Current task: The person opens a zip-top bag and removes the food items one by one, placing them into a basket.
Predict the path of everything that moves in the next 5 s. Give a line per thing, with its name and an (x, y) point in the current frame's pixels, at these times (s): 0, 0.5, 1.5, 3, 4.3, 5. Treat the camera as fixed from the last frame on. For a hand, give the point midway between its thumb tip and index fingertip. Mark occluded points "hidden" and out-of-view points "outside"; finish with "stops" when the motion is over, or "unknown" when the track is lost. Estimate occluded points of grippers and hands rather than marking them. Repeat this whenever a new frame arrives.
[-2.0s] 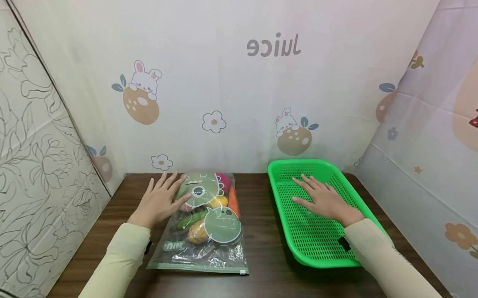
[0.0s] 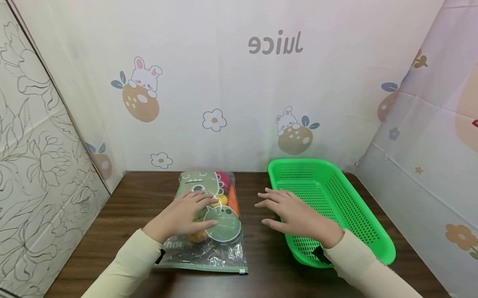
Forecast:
clear zip-top bag of toy food with a green dinosaur print: (204, 220) (204, 220) (204, 219) (205, 213) (209, 201) (211, 186)
left hand: (224, 213) (231, 232) (232, 269) (224, 251) (202, 208) (197, 174)
right hand: (267, 216) (257, 229) (250, 245) (253, 248) (259, 218) (259, 178)

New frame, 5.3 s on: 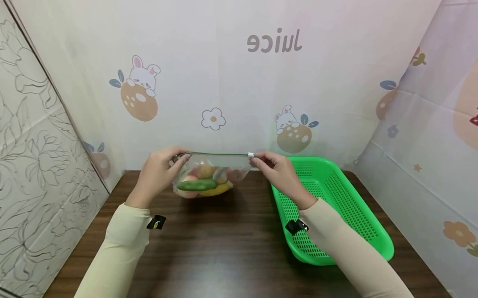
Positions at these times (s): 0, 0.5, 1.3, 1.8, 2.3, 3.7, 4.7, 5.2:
clear zip-top bag of toy food with a green dinosaur print: (211, 175) (213, 173) (216, 178) (216, 185) (213, 197) stops
left hand: (197, 155) (198, 134) (204, 135) (205, 144) (203, 165) (259, 150) (263, 152) (259, 154)
right hand: (258, 162) (262, 138) (267, 135) (266, 142) (261, 158) stops

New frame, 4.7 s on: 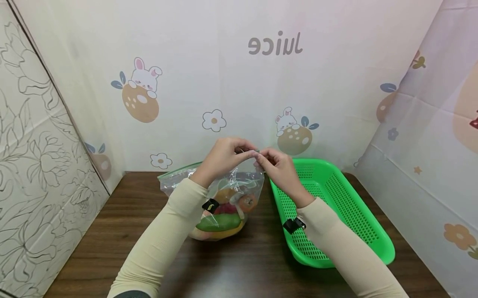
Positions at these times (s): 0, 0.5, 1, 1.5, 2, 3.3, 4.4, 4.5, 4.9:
left hand: (264, 154) (260, 155) (252, 157) (240, 159) (240, 158) (239, 159) stops
right hand: (263, 158) (264, 159) (266, 160) (270, 161) (273, 162) (271, 159) (249, 160) stops

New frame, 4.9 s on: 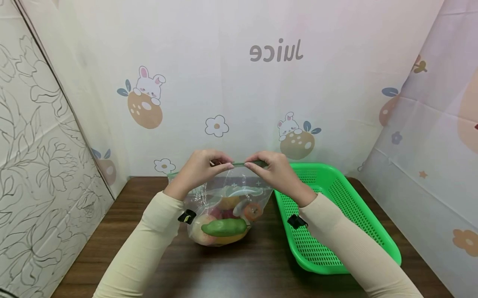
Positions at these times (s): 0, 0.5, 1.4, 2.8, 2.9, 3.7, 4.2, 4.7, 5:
left hand: (240, 167) (233, 168) (221, 168) (225, 169) (225, 169) (217, 170) (205, 170) (198, 170) (199, 170)
right hand: (252, 166) (256, 167) (262, 168) (240, 170) stops

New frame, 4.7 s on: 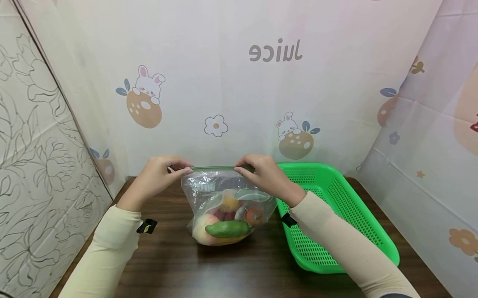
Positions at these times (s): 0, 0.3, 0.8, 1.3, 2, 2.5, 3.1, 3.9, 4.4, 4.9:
left hand: (198, 170) (199, 170) (209, 168) (225, 170) (228, 171) (227, 172) (226, 173) (224, 164) (220, 159) (218, 172)
right hand: (242, 171) (242, 171) (242, 171) (242, 171) (243, 174) (242, 175) (243, 180) (247, 198) (245, 200) (246, 209)

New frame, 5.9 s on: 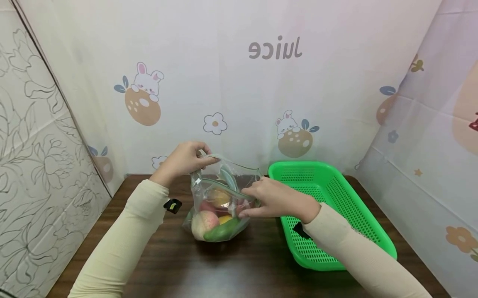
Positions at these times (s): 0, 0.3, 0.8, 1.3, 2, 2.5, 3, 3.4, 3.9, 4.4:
right hand: (252, 211) (243, 205) (251, 217) (240, 203) (237, 202) (222, 206) (221, 196) (222, 196) (223, 196) (224, 193)

